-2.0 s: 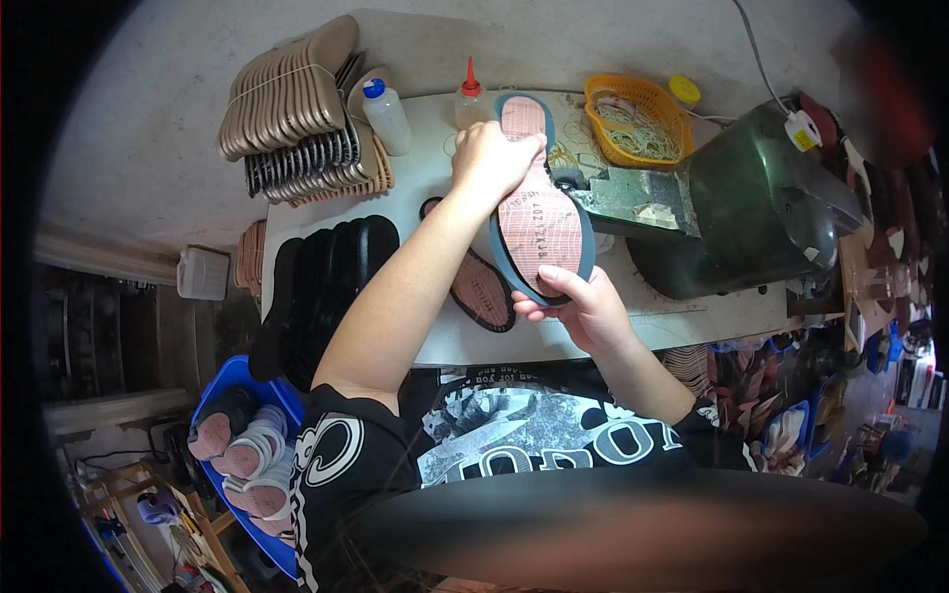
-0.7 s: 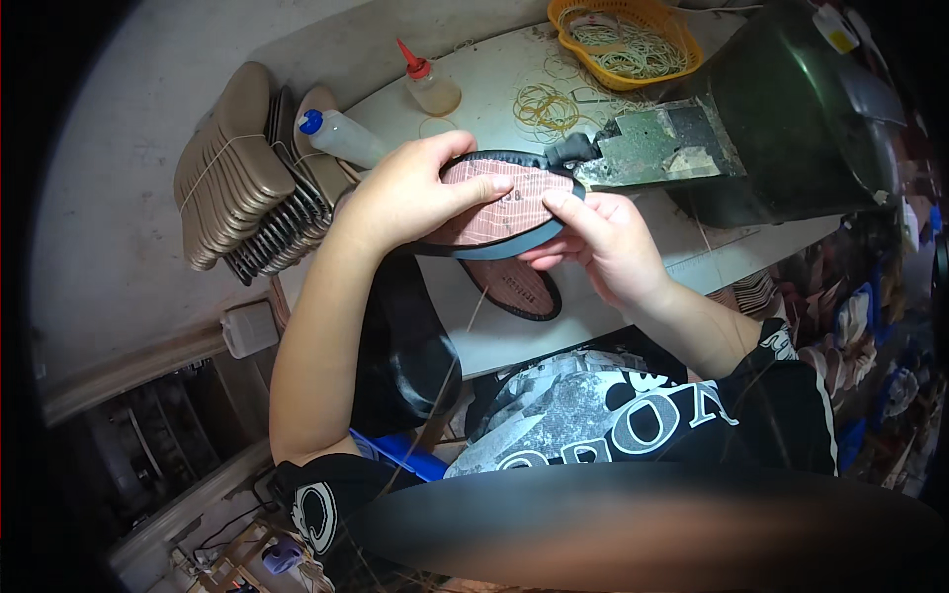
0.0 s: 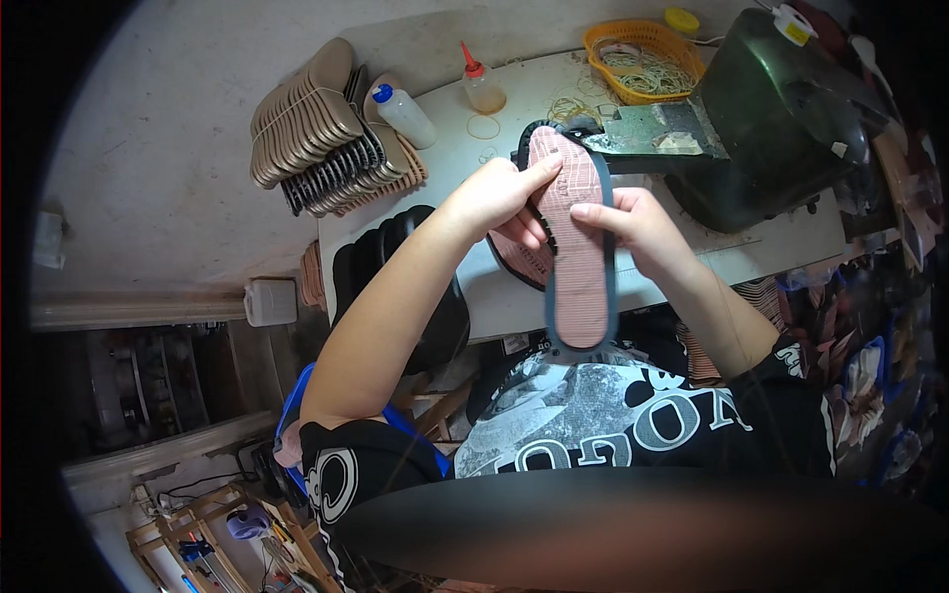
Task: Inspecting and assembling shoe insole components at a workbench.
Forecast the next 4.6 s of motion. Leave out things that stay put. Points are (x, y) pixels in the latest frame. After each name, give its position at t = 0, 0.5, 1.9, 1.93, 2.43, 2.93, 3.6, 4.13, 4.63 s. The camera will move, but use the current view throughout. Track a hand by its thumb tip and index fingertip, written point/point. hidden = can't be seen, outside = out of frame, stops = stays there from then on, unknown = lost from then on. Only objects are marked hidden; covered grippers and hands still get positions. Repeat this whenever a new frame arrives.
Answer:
pink insole with black edging: (574, 237) (565, 204) (495, 149) (493, 154) (506, 229) (582, 205) (508, 228) (505, 235) (513, 243)
pink insole with black edging: hidden hidden hidden hidden hidden hidden (439, 287) (434, 284) (486, 284)
left hand: (563, 168)/(541, 212) (545, 160)/(513, 188) (539, 149)/(515, 137) (540, 150)/(517, 140) (539, 158)/(522, 176) (550, 142)/(523, 178) (453, 194)/(434, 209) (425, 299)/(414, 301) (511, 339)/(481, 333)
right hand: (580, 212)/(568, 217) (583, 237)/(571, 241) (560, 151)/(538, 175) (560, 151)/(539, 175) (561, 147)/(551, 175) (616, 259)/(598, 257) (526, 270)/(529, 233) (530, 324)/(523, 299) (527, 289)/(504, 274)

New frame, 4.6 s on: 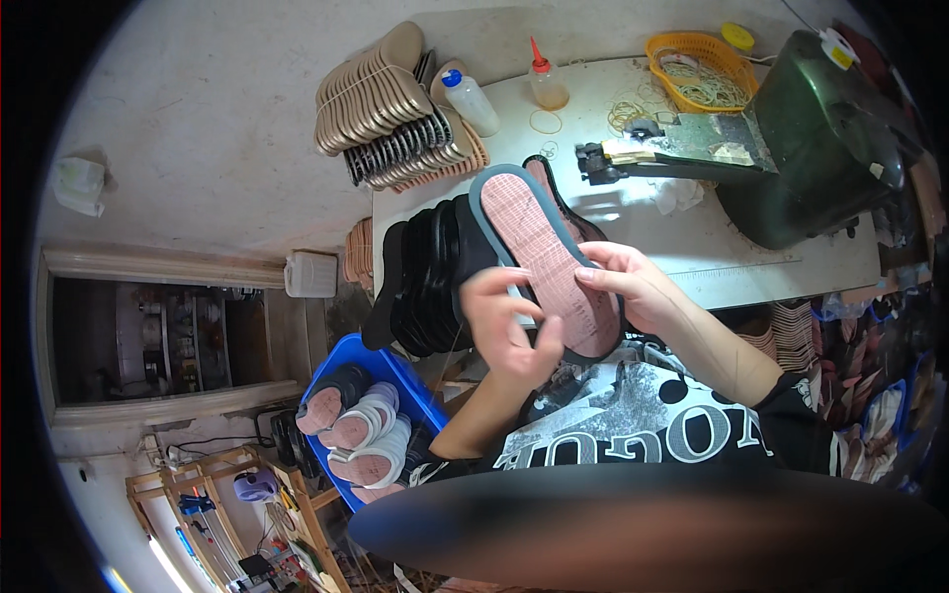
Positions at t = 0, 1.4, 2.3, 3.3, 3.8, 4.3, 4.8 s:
pink insole with black edging: (546, 259) (590, 214) (619, 161) (574, 129) (563, 187) (630, 211) (626, 181)
left hand: (561, 318)/(534, 308) (608, 232)/(592, 217) (587, 111)/(581, 122) (598, 143)/(584, 134) (594, 155)/(563, 168) (606, 166)/(589, 196) (585, 131)/(566, 157)
right hand: (581, 273)/(559, 258) (611, 274)/(617, 278) (622, 220)/(603, 227) (619, 156)/(590, 166) (625, 154)/(611, 174) (621, 177)/(616, 189) (637, 254)/(625, 266)

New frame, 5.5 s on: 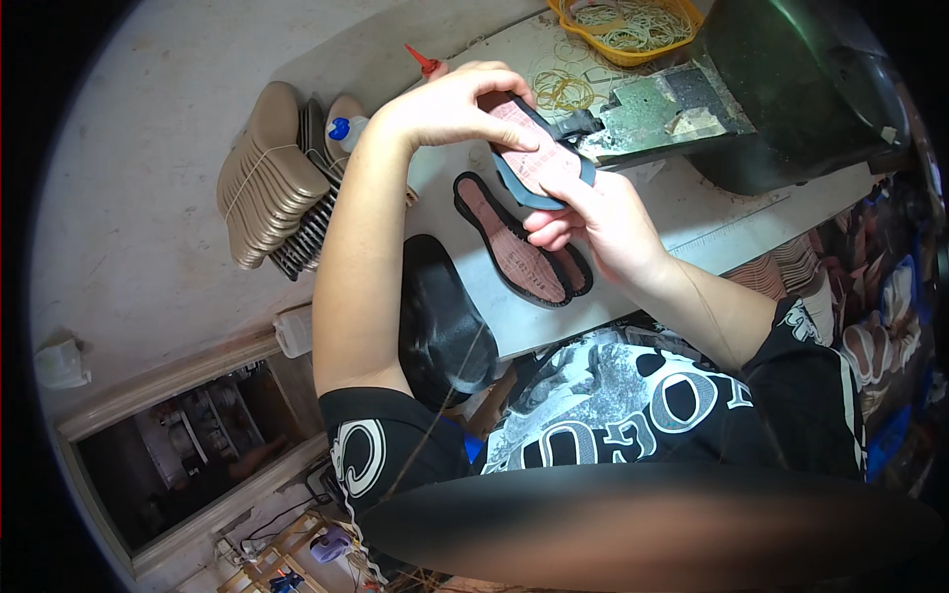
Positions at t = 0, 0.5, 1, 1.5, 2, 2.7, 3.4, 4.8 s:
pink insole with black edging: (519, 136) (488, 182) (585, 245) (581, 192) (500, 283) (511, 316) (512, 228) hidden
pink insole with black edging: hidden hidden hidden hidden hidden (429, 351) (450, 304) (469, 359)
left hand: (528, 148)/(533, 109) (526, 168)/(503, 154) (556, 162)/(531, 201) (529, 121)/(499, 167) (443, 247)/(468, 243) (472, 319)/(522, 297) (458, 322)/(429, 302) (532, 338)/(504, 320)
right hand: (552, 174)/(530, 189) (563, 157)/(540, 184) (577, 174)/(574, 195) (615, 204)/(598, 216) (528, 330)/(529, 330) (555, 376)/(557, 366) (556, 306)/(520, 272) (557, 356)/(526, 253)

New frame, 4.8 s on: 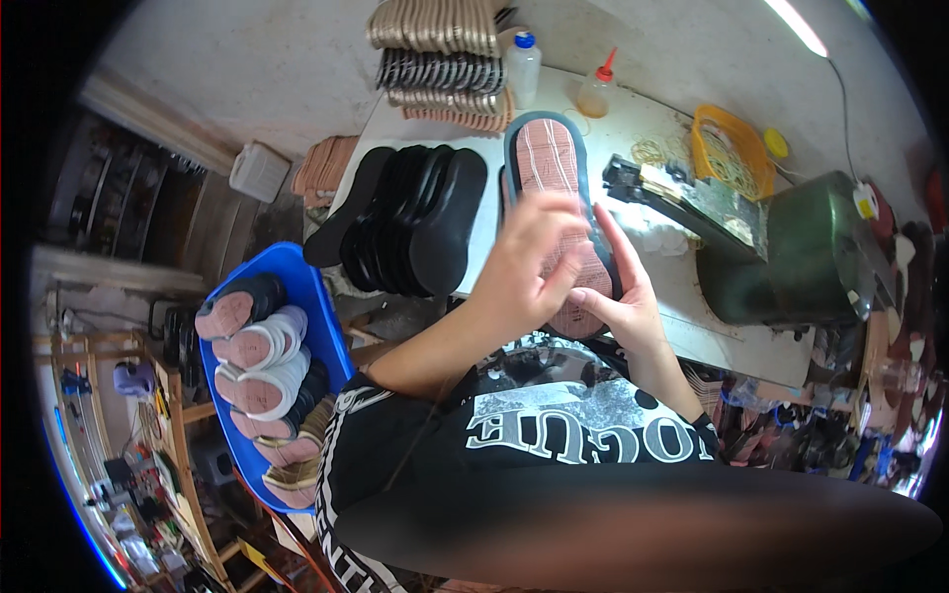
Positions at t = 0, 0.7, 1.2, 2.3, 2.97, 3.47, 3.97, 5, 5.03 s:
pink insole with black edging: (560, 219) (625, 247) (650, 244) (645, 189) (638, 165) (627, 144) (604, 164) (651, 210) (649, 210)
left hand: (589, 254)/(582, 227) (617, 235)/(617, 228) (654, 243)/(645, 207) (631, 136)/(620, 138) (639, 167)/(642, 147) (639, 160)/(616, 144) (626, 156)/(592, 155) (630, 181)/(600, 186) (628, 179)/(599, 184)
right hand: (570, 297)/(601, 211) (628, 273)/(608, 269) (651, 274)/(644, 279) (651, 245)/(628, 241) (647, 200)/(619, 194) (655, 185)/(623, 186) (659, 181)/(633, 187) (643, 265)/(627, 268) (641, 272)/(624, 275)

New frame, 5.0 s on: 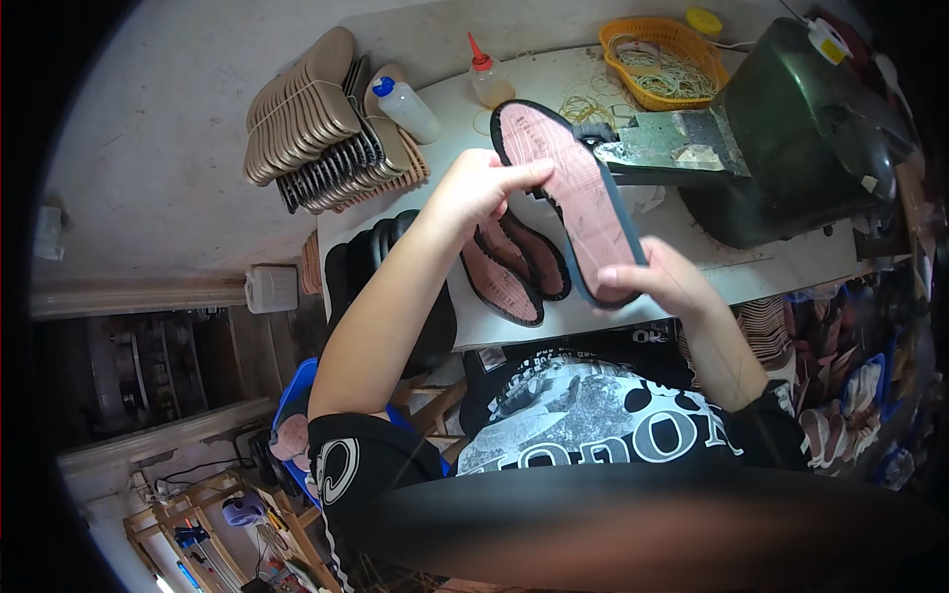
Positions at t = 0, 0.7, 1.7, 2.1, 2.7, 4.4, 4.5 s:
pink insole with black edging: (574, 200) (541, 136) (496, 215) (601, 237) (563, 182) hidden hidden
pink insole with black edging: (434, 319) (434, 319) (434, 319) (434, 319) (434, 319) (491, 319) (493, 323)
left hand: (547, 167)/(525, 187) (536, 107)/(510, 70) (548, 158)/(521, 171) (566, 156)/(536, 196) (535, 101)/(522, 135) (508, 283)/(488, 250) (507, 284)/(510, 253)
right hand: (603, 265)/(591, 271) (571, 182)/(549, 186) (572, 152)/(553, 182) (594, 204)/(586, 218) (577, 197)/(559, 199) (554, 314)/(532, 296) (556, 314)/(531, 305)

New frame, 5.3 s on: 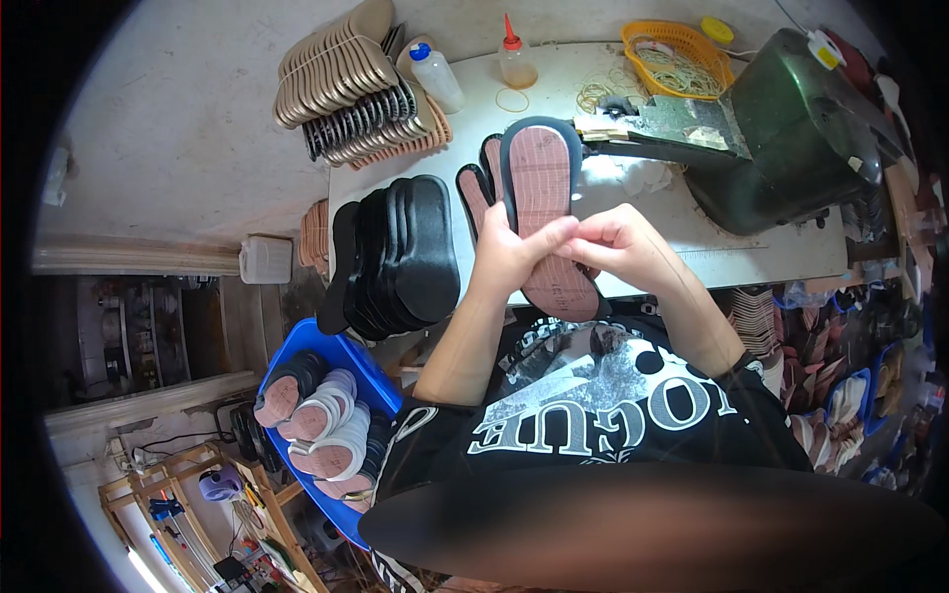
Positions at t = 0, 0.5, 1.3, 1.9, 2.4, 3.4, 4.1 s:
pink insole with black edging: (546, 219) (560, 185) (591, 135) (566, 119) (537, 123) (604, 176) (590, 128)
left hand: (563, 224)/(550, 209) (576, 174)/(555, 159) (588, 90)/(556, 92) (576, 122)/(576, 102) (564, 122)/(548, 113) (586, 142)/(534, 144) (573, 84)/(545, 97)
right hand: (564, 249)/(571, 261) (589, 222)/(579, 231) (612, 200)/(589, 208) (598, 138)/(572, 150) (604, 124)/(576, 133) (598, 165)/(590, 174) (603, 179)/(581, 185)

